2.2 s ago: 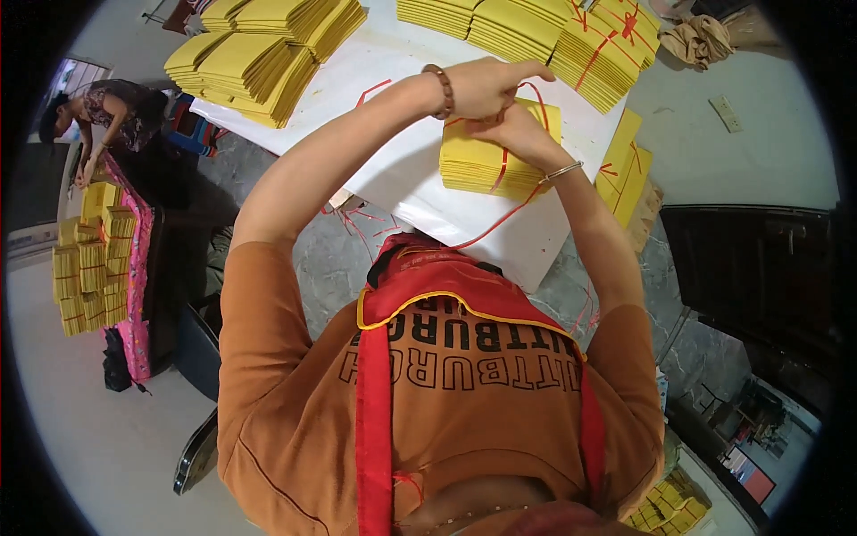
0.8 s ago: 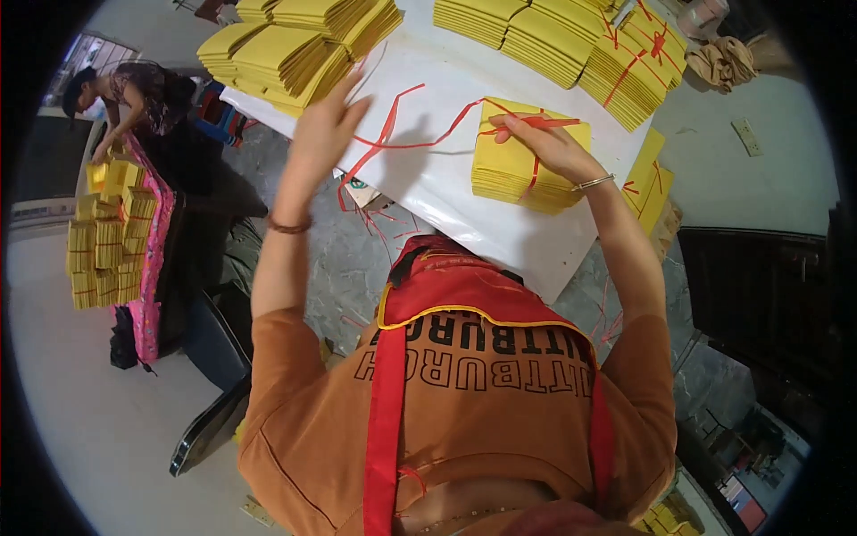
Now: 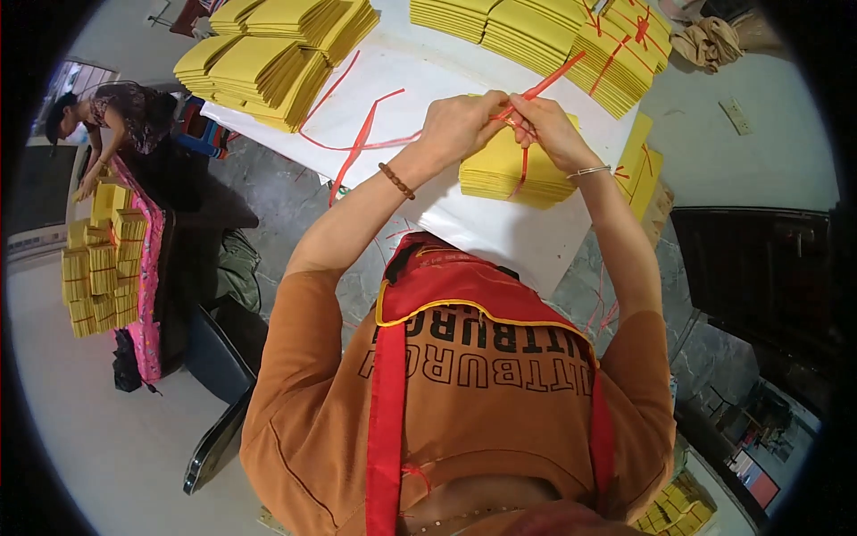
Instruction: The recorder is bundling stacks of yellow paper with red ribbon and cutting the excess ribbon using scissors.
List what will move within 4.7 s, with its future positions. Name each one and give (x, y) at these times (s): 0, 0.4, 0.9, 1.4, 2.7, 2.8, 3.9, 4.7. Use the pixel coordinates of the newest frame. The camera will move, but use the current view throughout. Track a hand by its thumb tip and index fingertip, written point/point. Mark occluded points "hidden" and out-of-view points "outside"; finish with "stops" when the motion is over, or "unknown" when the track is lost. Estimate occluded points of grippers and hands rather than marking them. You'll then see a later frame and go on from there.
red tying ribbon: (521, 118) (523, 127) (518, 125) (521, 126) (517, 136) (519, 138) (511, 130) (514, 119)
left hand: (506, 126)/(503, 104) (506, 119)/(499, 124) (502, 118)/(497, 124) (503, 114)/(496, 121) (477, 120)/(475, 118) (476, 121)/(475, 118) (476, 98)/(482, 82) (501, 117)/(510, 109)
right hand: (515, 97)/(503, 115) (532, 97)/(529, 93) (509, 136)/(517, 123) (535, 134)/(549, 154) (535, 142)/(517, 135) (534, 146)/(516, 142) (504, 118)/(500, 118) (503, 121)/(499, 126)

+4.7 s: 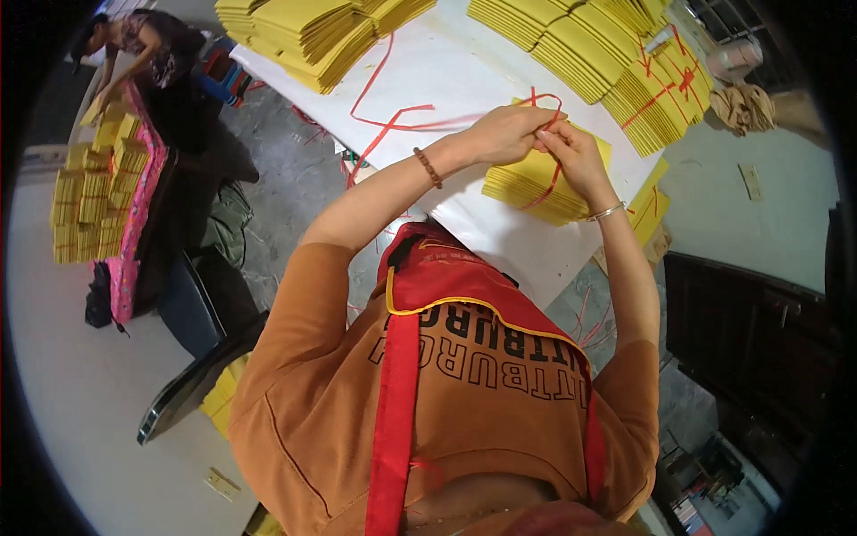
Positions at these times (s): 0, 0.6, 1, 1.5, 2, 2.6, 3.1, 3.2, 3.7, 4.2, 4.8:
red tying ribbon: (553, 134) (546, 146) (542, 143) (551, 144) (546, 143) (546, 143) (551, 145) (553, 148) (555, 158) (544, 148) (567, 152)
left hand: (542, 129)/(552, 124) (539, 147)/(528, 141) (537, 139)/(526, 132) (546, 137)/(542, 127) (537, 138)/(531, 139) (545, 131)/(538, 136) (543, 123)/(540, 131) (544, 115)/(540, 121) (530, 110)/(524, 107) (420, 106)/(427, 86) (333, 167)/(333, 162)
right hand: (542, 133)/(535, 137) (551, 121)/(546, 124) (538, 130)/(541, 127) (552, 126)/(550, 124) (548, 139)/(553, 134) (547, 141)/(550, 139) (556, 137)/(553, 149) (560, 136)/(557, 150) (568, 174)/(573, 179) (543, 125)/(549, 126) (507, 113)/(521, 101)

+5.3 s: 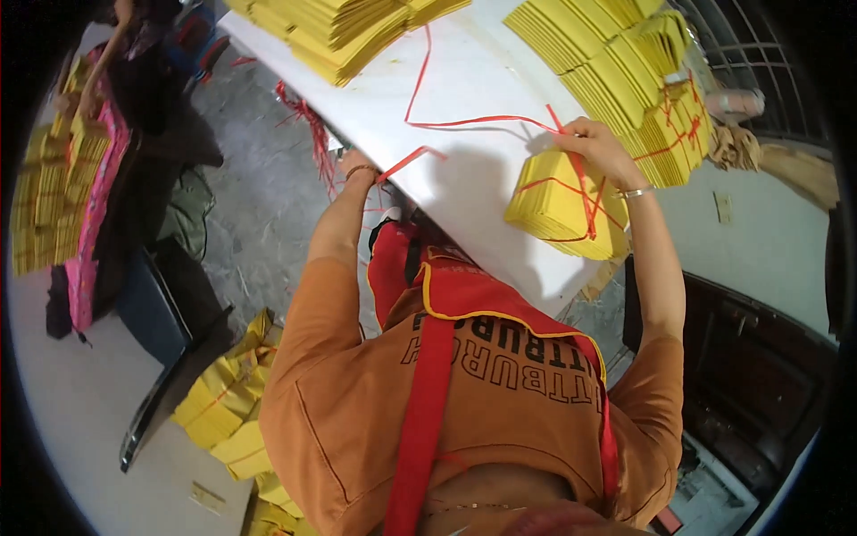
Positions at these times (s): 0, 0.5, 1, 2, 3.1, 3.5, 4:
stack of yellow paper: (566, 205) (572, 201) (579, 205) (585, 204) (585, 204) (585, 204) (577, 212)
teal-handled scissors: (339, 177) (319, 187) (467, 194) (330, 201) (455, 124) (477, 115) (476, 131)
left hand: (371, 157)/(363, 156) (332, 182)/(326, 190) (452, 199)/(464, 157) (334, 201)/(330, 182) (443, 133)/(440, 105) (453, 119)/(459, 104) (550, 132)/(563, 153)
right hand: (556, 139)/(562, 147) (576, 121)/(578, 132) (586, 117)/(590, 128) (456, 189)/(454, 194) (500, 252)/(489, 226) (651, 235)/(641, 221) (619, 221)/(589, 200)

